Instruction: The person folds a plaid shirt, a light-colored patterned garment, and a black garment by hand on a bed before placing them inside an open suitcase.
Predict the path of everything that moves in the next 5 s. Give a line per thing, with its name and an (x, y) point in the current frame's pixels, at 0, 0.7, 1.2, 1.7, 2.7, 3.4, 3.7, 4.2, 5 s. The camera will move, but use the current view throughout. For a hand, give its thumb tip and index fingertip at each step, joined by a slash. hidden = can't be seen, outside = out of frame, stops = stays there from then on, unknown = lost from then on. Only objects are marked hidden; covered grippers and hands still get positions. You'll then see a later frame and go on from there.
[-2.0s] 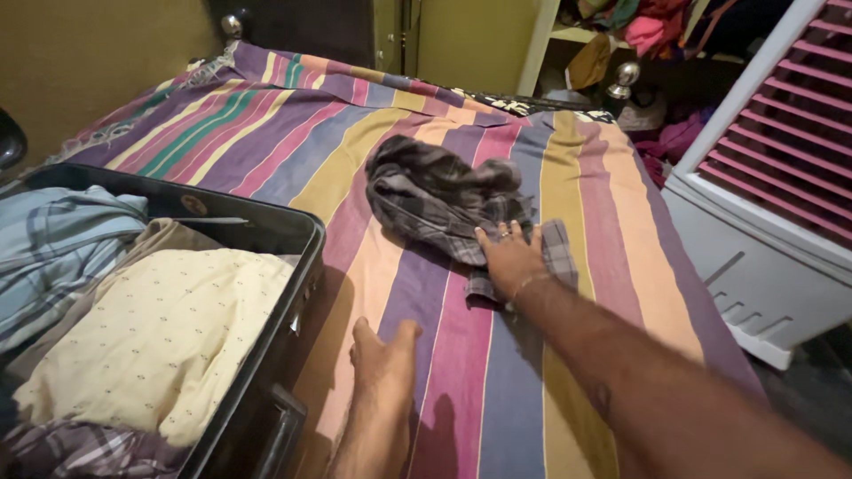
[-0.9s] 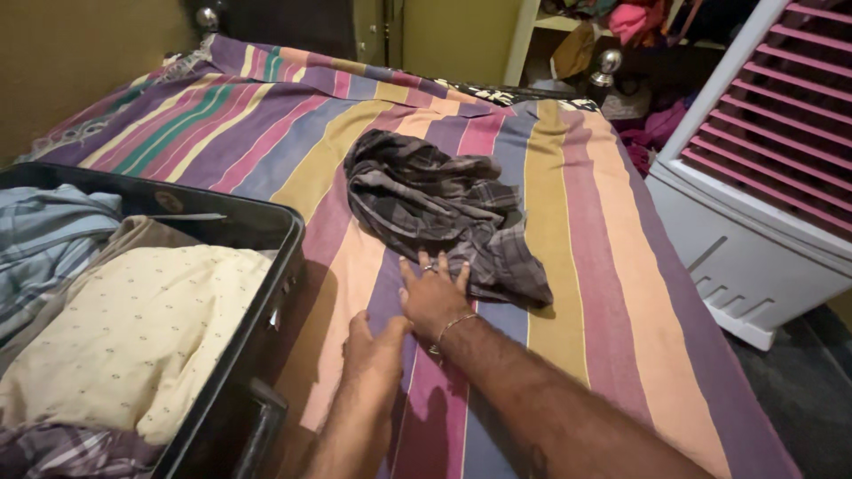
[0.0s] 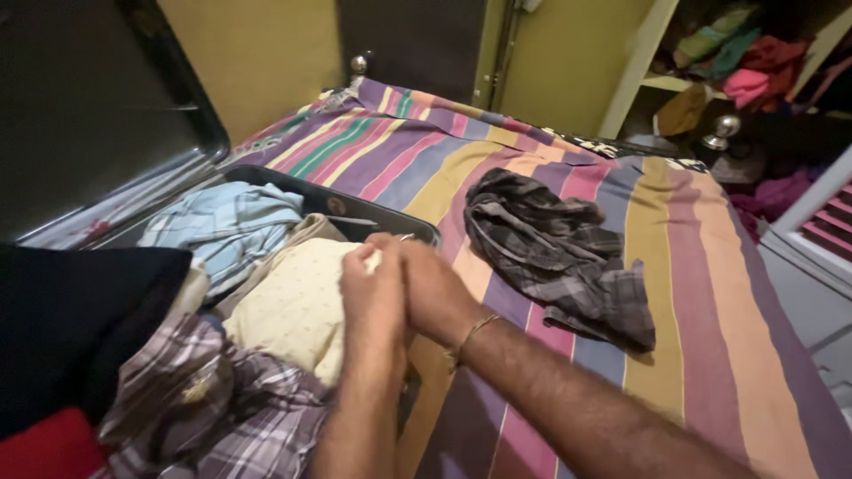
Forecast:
cream patterned shirt: (296, 303) (296, 303) (323, 284) (317, 286) (301, 225) (278, 188) (464, 196) (497, 361) (509, 394)
left hand: (392, 239)/(379, 242) (279, 288)/(260, 309) (308, 302)/(282, 315) (276, 292)/(270, 294) (279, 260)/(260, 223) (219, 267)/(198, 183) (398, 231)/(414, 207) (519, 446)/(533, 382) (536, 391)/(533, 354)
right hand: (386, 266)/(375, 250) (320, 330)/(317, 280) (324, 327)/(328, 308) (323, 296)/(320, 283) (323, 288)/(371, 227) (339, 284)/(382, 206) (444, 249)/(456, 214) (562, 439)/(567, 453) (542, 398)/(569, 360)

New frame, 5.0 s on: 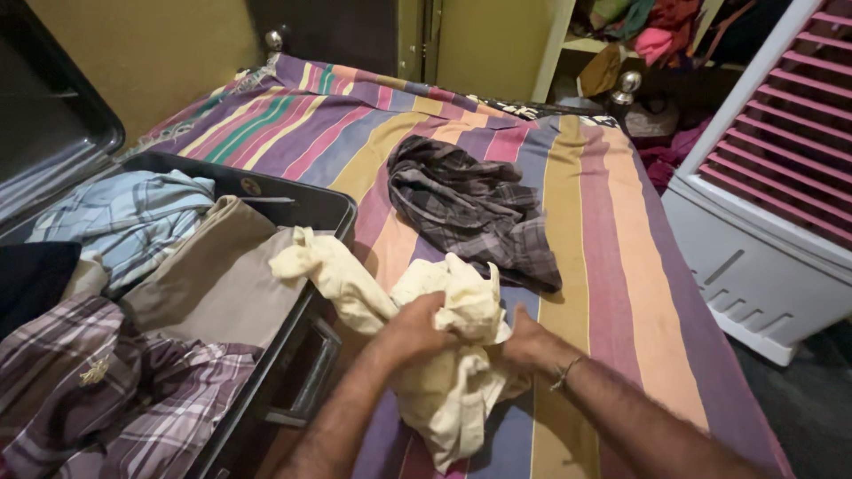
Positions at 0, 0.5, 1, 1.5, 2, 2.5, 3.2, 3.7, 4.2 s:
cream patterned shirt: (439, 346) (496, 347) (495, 281) (492, 317) (500, 317) (515, 296) (479, 357) (497, 306) (519, 309)
left hand: (461, 339)/(458, 305) (498, 322)/(510, 319) (444, 300)/(443, 293) (461, 339)/(450, 315) (463, 318)/(447, 294) (482, 310)/(465, 295) (518, 226)/(501, 237) (474, 236)/(467, 246) (515, 287)/(502, 238)
right hand: (472, 345)/(499, 308) (512, 329)/(513, 309) (555, 266)/(550, 255) (514, 386)/(529, 298) (570, 259)/(569, 259) (606, 193)/(601, 202) (542, 297)/(578, 243) (616, 225)/(615, 200) (612, 212)/(609, 186)

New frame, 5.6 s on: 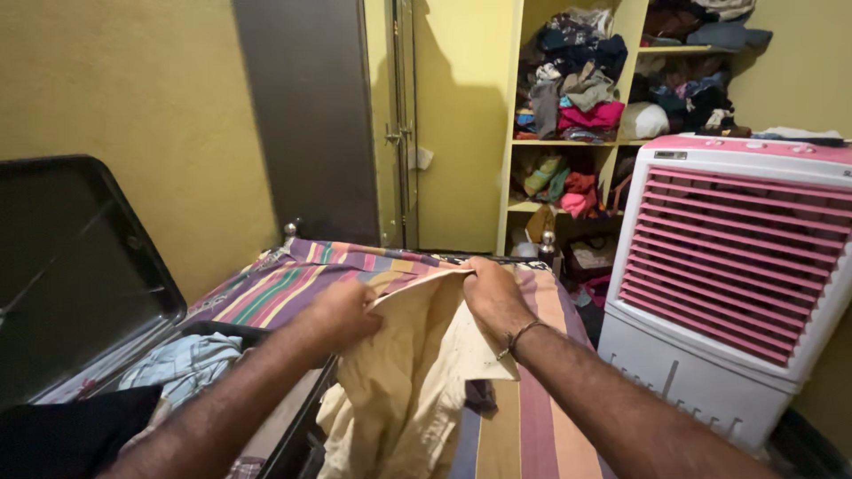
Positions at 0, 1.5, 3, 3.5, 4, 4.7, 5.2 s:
cream patterned shirt: (406, 373) (366, 337) (428, 353) (413, 360) (401, 347) (429, 360) (394, 363)
left hand: (380, 325)/(375, 315) (404, 197)/(406, 203) (457, 311)/(454, 299) (405, 273)/(429, 298) (373, 260)/(382, 249) (432, 345)/(431, 318) (394, 297)/(409, 307)
right hand: (475, 278)/(463, 274) (387, 263)/(388, 248) (448, 246)/(479, 241) (440, 301)/(438, 303) (473, 271)/(458, 257) (459, 268)/(456, 278) (430, 317)/(443, 314)

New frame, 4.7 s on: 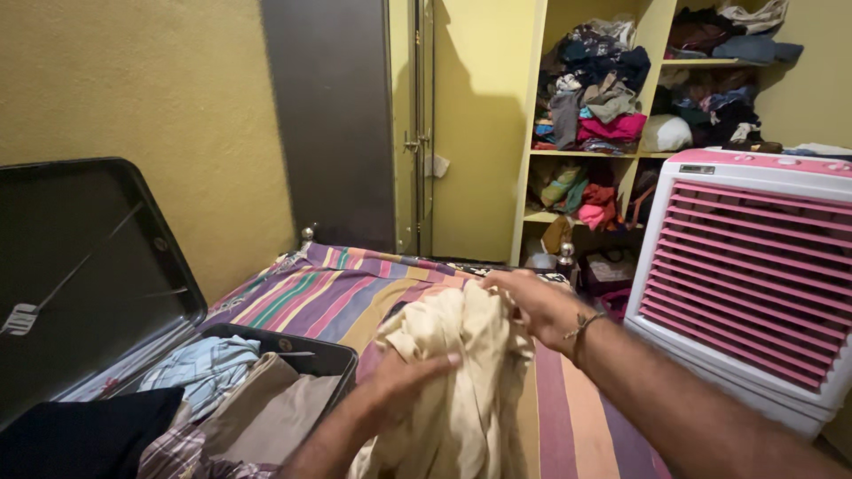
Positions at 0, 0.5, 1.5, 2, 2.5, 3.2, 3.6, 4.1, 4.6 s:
cream patterned shirt: (453, 373) (417, 375) (447, 392) (439, 385) (433, 385) (447, 394) (465, 387) (466, 391) (460, 399)
left hand: (458, 359)/(455, 330) (419, 308)/(433, 319) (450, 310)/(460, 335) (448, 322)/(454, 332) (396, 291)/(439, 296) (410, 306)/(447, 342) (472, 327)/(490, 342) (468, 324)/(476, 330) (471, 328)/(476, 338)
right hand: (485, 281)/(480, 291) (455, 330)/(466, 327) (477, 293)/(473, 270) (444, 310)/(502, 263) (433, 349)/(426, 355) (473, 315)/(458, 319) (489, 330)/(479, 330) (481, 342)/(503, 268) (469, 373)/(457, 320)

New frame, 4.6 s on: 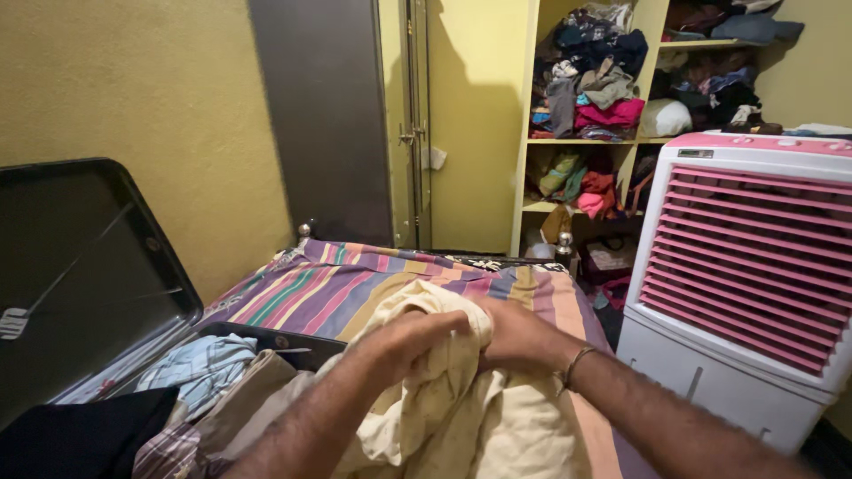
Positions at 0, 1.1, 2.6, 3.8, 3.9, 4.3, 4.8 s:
cream patterned shirt: (453, 392) (456, 406) (449, 384) (433, 386) (447, 386) (453, 378) (443, 386)
left hand: (462, 320)/(468, 330) (455, 352)/(444, 321) (445, 347)/(413, 302) (447, 349)/(424, 315) (434, 353)/(422, 319) (337, 347)/(352, 377) (410, 330)/(418, 327)
right hand: (461, 367)/(448, 312) (469, 360)/(464, 309) (485, 311)/(489, 297) (480, 320)/(466, 308) (498, 318)/(482, 302) (513, 276)/(494, 274) (515, 345)/(504, 349)

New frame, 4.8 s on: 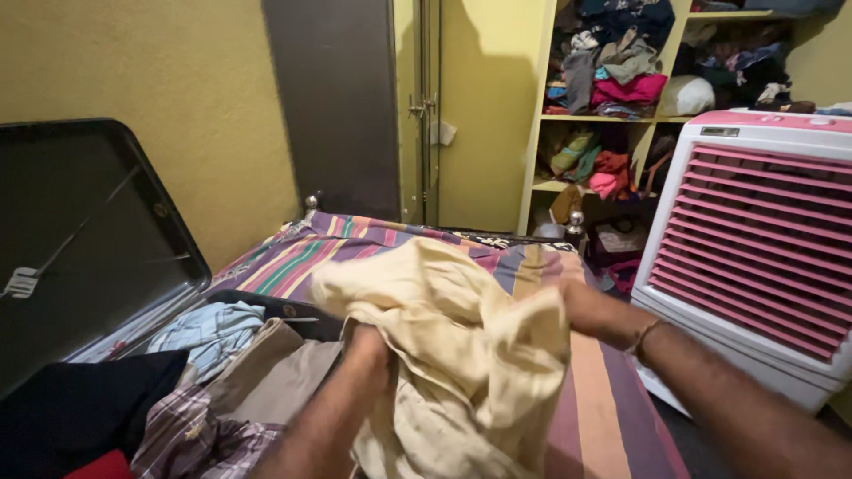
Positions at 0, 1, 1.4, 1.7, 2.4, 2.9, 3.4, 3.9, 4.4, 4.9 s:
cream patterned shirt: (453, 353) (433, 371) (412, 350) (396, 315) (434, 317) (380, 315) (385, 324) (406, 314) (422, 300) (408, 339)
left hand: (422, 296)/(429, 294) (422, 255)/(452, 274) (424, 238)/(431, 231) (357, 176)/(379, 157) (447, 283)/(417, 226) (398, 185)/(409, 169) (450, 153)/(458, 112) (454, 187)/(413, 143) (426, 319)/(433, 308) (448, 242)/(466, 239)
right hand: (526, 315)/(514, 319) (499, 302)/(471, 250) (481, 280)/(472, 217) (495, 262)/(504, 197) (516, 130)/(496, 140) (438, 238)/(462, 164) (390, 298)/(391, 283) (490, 236)/(477, 239) (490, 175)/(454, 185) (486, 236)/(426, 269)

